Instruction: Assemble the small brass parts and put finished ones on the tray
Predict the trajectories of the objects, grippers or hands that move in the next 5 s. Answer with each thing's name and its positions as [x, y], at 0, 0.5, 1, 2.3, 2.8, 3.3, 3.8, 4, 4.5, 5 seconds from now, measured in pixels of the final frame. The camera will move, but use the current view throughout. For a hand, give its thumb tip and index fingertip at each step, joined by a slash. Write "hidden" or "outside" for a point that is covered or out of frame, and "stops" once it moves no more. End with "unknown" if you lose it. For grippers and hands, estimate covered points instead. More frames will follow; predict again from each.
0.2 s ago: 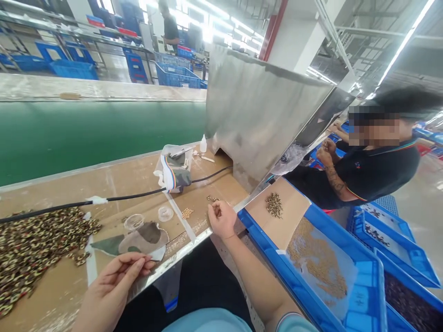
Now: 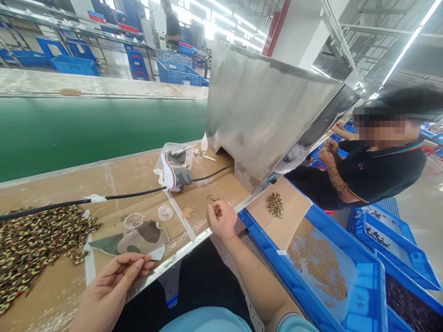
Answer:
small brass part: [147, 258] [148, 261] [146, 264] [144, 262] [147, 252] [149, 251] [149, 248] [149, 248] [151, 248] [153, 248]
left hand: [141, 261]/[141, 260] [144, 263]/[142, 263] [142, 264]/[145, 263] [143, 261]/[144, 262] [149, 251]/[151, 253] [149, 249]/[153, 253] [147, 249]/[151, 251] [146, 251]/[153, 250] [145, 256]/[155, 252] [147, 254]/[156, 247]
right hand: [210, 205]/[210, 209] [209, 206]/[210, 210] [208, 206]/[210, 210] [194, 211]/[196, 212] [176, 226]/[180, 227] [154, 249]/[155, 252] [153, 247]/[155, 248] [152, 248]/[155, 249] [154, 248]/[157, 251] [154, 246]/[158, 247]

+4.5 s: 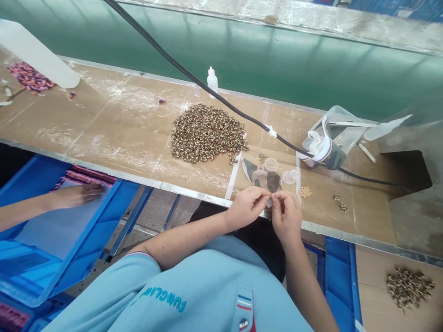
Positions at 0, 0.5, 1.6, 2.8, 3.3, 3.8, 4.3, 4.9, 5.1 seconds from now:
small brass part: hidden hidden [234, 159] [266, 191] stops
left hand: [267, 197]/[272, 200] [268, 196]/[273, 197] [232, 163]/[232, 163] [269, 193]/[264, 190] [269, 194]/[265, 191] [269, 195]/[264, 192] [267, 191]/[263, 188] stops
right hand: [274, 197]/[271, 199] [275, 196]/[273, 197] [282, 194]/[282, 195] [303, 176]/[302, 179] [300, 176]/[301, 179] [300, 176]/[300, 179] [290, 185]/[289, 188] [270, 191]/[268, 194] [269, 191]/[268, 195]

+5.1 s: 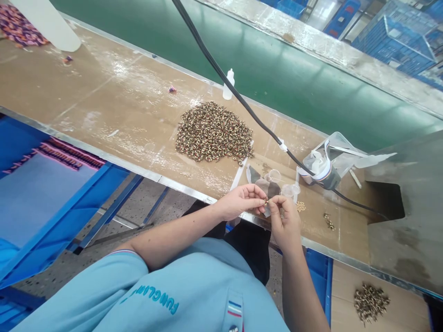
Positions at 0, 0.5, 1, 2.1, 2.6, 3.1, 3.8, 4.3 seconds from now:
small brass part: [267, 202] [266, 203] [268, 204] [273, 207] [272, 207] stops
left hand: [270, 202]/[263, 198] [270, 203]/[261, 199] [272, 204]/[263, 200] [274, 210]/[269, 204] [275, 208]/[268, 206] [277, 213]/[265, 206] [279, 214]/[266, 206] [275, 212]/[264, 205]
right hand: [271, 202]/[269, 205] [270, 203]/[267, 206] [272, 207]/[271, 206] [290, 212]/[289, 215] [317, 220]/[316, 221] [317, 225]/[311, 222] stops

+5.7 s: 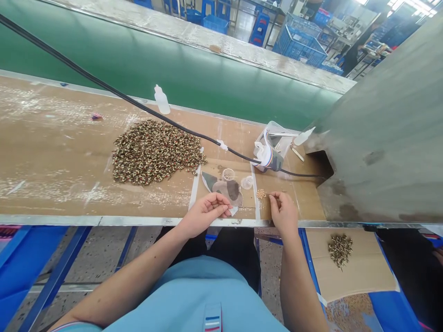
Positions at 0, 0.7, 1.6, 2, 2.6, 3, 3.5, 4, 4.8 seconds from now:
right hand: [271, 195]/[269, 197] [267, 196]/[266, 199] [235, 204]/[234, 207] stops

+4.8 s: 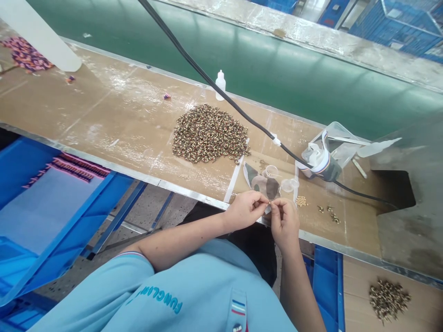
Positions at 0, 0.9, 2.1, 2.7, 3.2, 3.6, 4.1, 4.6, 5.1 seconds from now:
small brass part: hidden [240, 160] [265, 195] [266, 198] [266, 197] [266, 198] stops
thin metal pin: hidden [281, 200] [279, 209] stops
left hand: [265, 205]/[267, 207] [237, 165]/[239, 164] [267, 196]/[263, 194] [270, 200]/[266, 198] [270, 199]/[266, 197] [268, 201]/[265, 198] stops
right hand: [273, 204]/[270, 206] [280, 203]/[278, 205] [286, 199]/[283, 204] [296, 195]/[295, 198] [313, 188]/[311, 192] [326, 212]/[325, 211] [262, 259]/[261, 264] [260, 246]/[257, 245] [273, 245]/[270, 249]

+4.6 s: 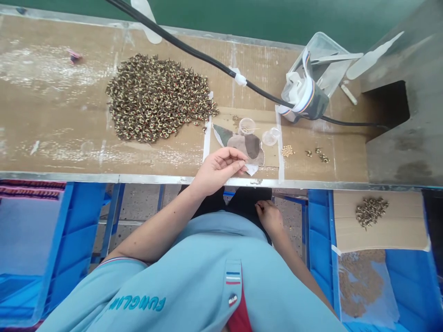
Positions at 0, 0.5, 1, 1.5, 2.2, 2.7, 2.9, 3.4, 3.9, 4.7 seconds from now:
right hand: [257, 205]/[254, 205] [266, 202]/[264, 206] [274, 156]/[272, 160] [278, 158]/[276, 159] [271, 157]/[270, 160] [252, 161]/[249, 160] stops

